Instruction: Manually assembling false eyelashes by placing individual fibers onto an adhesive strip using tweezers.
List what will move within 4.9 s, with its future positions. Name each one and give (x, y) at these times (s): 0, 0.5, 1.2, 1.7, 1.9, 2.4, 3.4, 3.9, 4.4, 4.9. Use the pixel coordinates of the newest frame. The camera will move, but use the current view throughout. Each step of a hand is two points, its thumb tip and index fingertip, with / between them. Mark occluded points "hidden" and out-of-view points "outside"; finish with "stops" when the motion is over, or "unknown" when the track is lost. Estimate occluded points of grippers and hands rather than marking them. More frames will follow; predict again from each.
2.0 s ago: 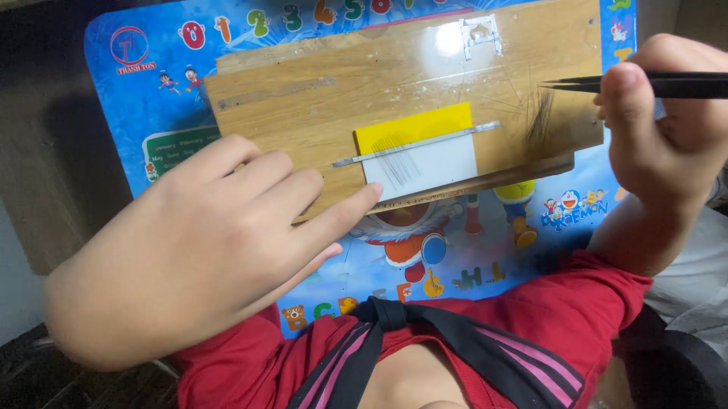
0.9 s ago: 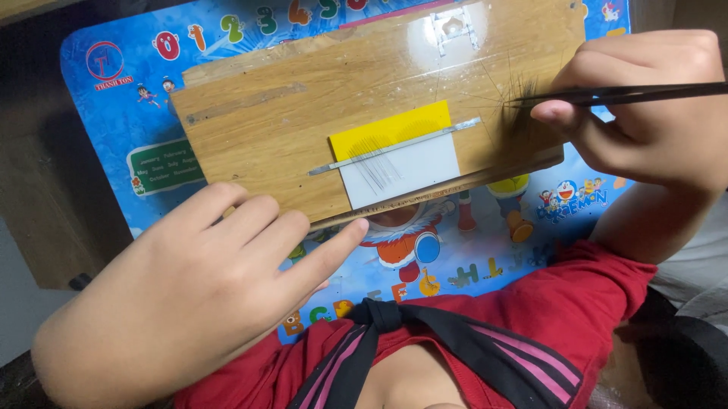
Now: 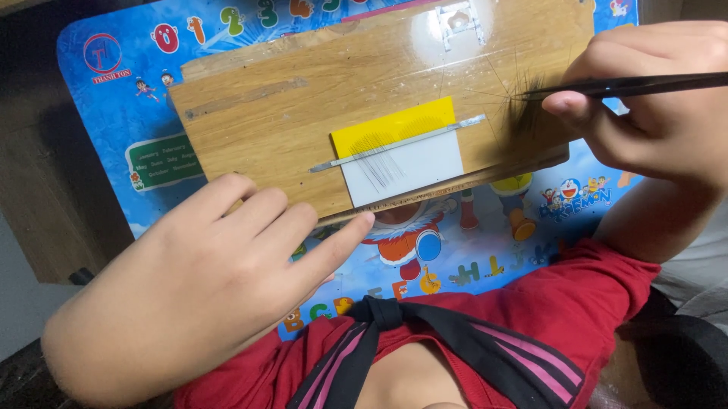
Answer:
black tweezers: (635, 85) (637, 83) (638, 94) (627, 132) (620, 147) (614, 142) (593, 15) outside (515, 6) (520, 9)
left hand: (296, 251)/(361, 219) (302, 252)/(361, 217) (300, 242)/(364, 211) (302, 244)/(359, 211) (304, 242)/(356, 212) (306, 241)/(362, 206) (313, 232)/(360, 202) (310, 236)/(348, 210) (311, 243)/(344, 214) (313, 234)/(339, 214)
right hand: (551, 93)/(572, 93) (555, 90)/(585, 98) (566, 106)/(586, 109) (540, 138)/(565, 140) (526, 151)/(562, 154) (512, 143)/(550, 152) outside/(598, 83) outside/(571, 57) outside/(559, 46) outside/(560, 48)

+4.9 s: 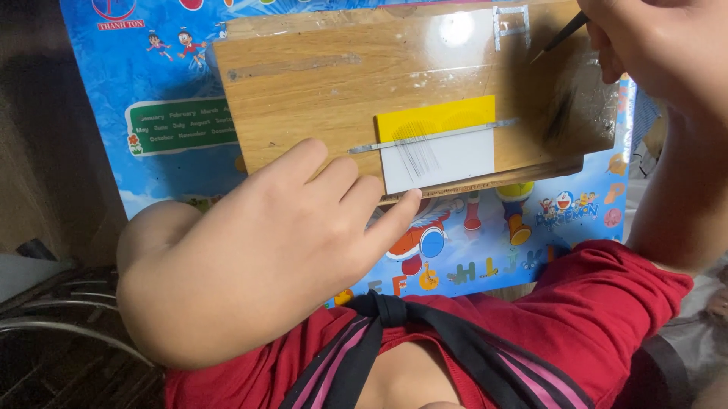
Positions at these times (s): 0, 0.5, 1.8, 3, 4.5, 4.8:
black tweezers: (571, 27) (563, 23) (570, 94) (580, 84) stops
left hand: (364, 218)/(390, 201) (359, 225)/(386, 209) (367, 223)/(409, 177) (366, 212)/(410, 169) (369, 211)/(405, 170) (366, 205)/(404, 168)
right hand: (595, 5)/(603, 69) outside/(597, 73) (506, 95)/(521, 162) (498, 101)/(521, 169) (500, 100)/(525, 165) (504, 101)/(523, 161)

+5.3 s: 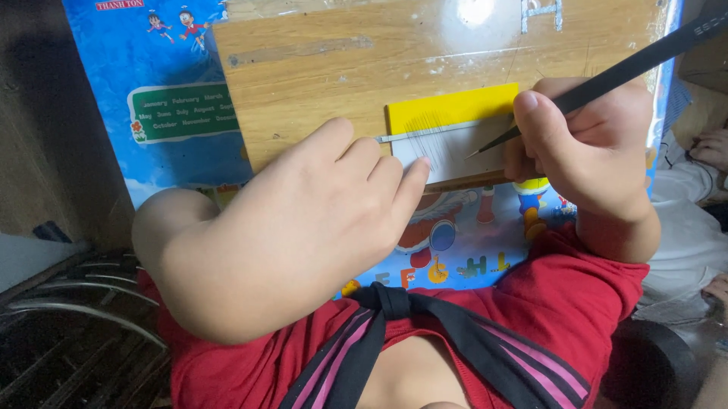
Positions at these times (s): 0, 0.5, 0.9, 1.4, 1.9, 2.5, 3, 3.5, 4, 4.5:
black tweezers: (609, 81) (602, 81) (595, 85) (587, 94) (587, 98) (585, 108) (605, 99) stops
left hand: (381, 209)/(422, 160) (384, 201)/(419, 157) (382, 196)/(426, 150) (386, 177)/(424, 128) (383, 176)/(436, 123) (394, 169)/(446, 125) (394, 157)/(422, 135) (408, 170)/(427, 138) (408, 165)/(423, 136) (407, 157)/(410, 133)
right hand: (523, 89)/(544, 160) (522, 87)/(537, 160) (518, 90)/(534, 170) (512, 95)/(517, 165) (511, 97)/(519, 180) (506, 112)/(518, 178) (507, 122)/(520, 172) (508, 124)/(520, 179) (506, 121)/(520, 179) (508, 121)/(516, 173)

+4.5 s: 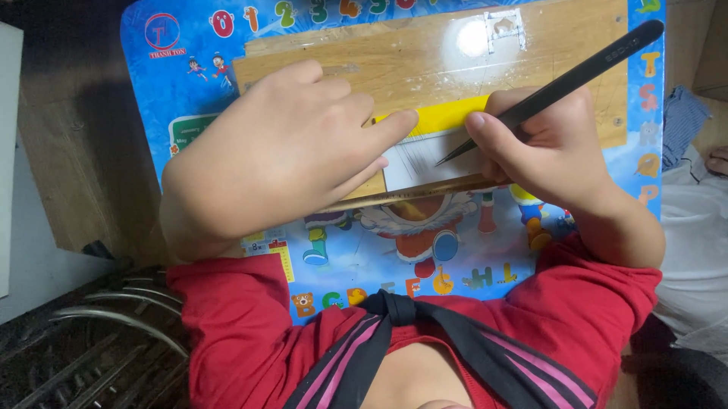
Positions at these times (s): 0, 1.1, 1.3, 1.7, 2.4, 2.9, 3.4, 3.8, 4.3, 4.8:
black tweezers: (555, 90) (564, 96) (557, 100) (556, 100) (549, 101) (544, 99) (535, 97) (532, 98) stops
left hand: (389, 151)/(391, 131) (369, 148)/(374, 125) (379, 155)/(381, 138) (374, 158)/(383, 139) (369, 153)/(386, 131) (367, 153)/(381, 139) (365, 153)/(380, 136) (362, 150)/(379, 135) (363, 146)/(375, 136) (366, 146)/(383, 126)
right hand: (473, 114)/(490, 164) (482, 101)/(487, 161) (476, 105)/(481, 159) (474, 104)/(486, 161) (482, 99)/(490, 157) (491, 88)/(497, 166) (491, 87)/(491, 163) (489, 88)/(491, 161) stops

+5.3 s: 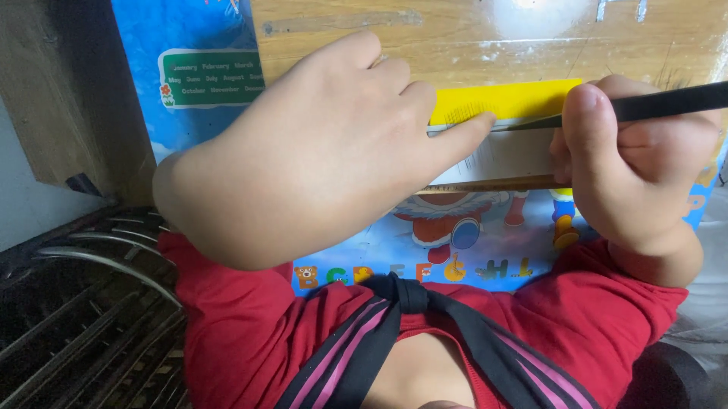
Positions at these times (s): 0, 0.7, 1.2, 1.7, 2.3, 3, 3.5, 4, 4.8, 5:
black tweezers: (639, 107) (668, 118) outside outside outside outside outside outside outside outside
left hand: (426, 148)/(468, 121) (427, 142)/(436, 137) (427, 149)/(456, 135) (438, 141)/(458, 136) (495, 156)/(504, 175) (653, 177)/(662, 168) (725, 183)/(674, 169) outside (693, 189)/outside (684, 203)/outside
right hand: (587, 81)/(564, 172) (602, 101)/(595, 167) outside outside outside outside outside outside outside outside

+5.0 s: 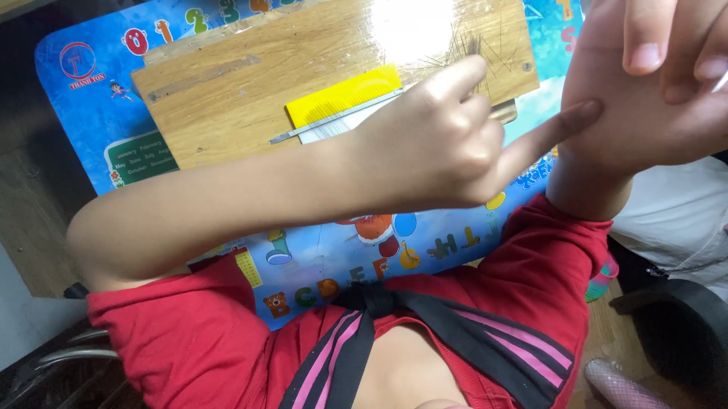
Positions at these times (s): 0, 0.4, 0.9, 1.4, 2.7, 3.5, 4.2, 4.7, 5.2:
black tweezers: (722, 83) outside outside (689, 92) (612, 95) (596, 100) (591, 100) (610, 96) (558, 125)
left hand: (486, 113)/(587, 111) (594, 145)/(524, 178) (548, 139)/(490, 182) (335, 232)/(339, 233) (235, 232)/(292, 193) (231, 221)/(265, 209) (234, 215)/(261, 205) (238, 217)/(260, 202) (236, 207)/(251, 206)
right hand: (727, 53)/(708, 84) (726, 68)/(724, 112) outside/(717, 105) outside/(646, 114) (563, 90)/(533, 111) (545, 97)/(523, 122) (542, 98)/(521, 123) (559, 84)/(536, 105) (504, 129)/(498, 125)

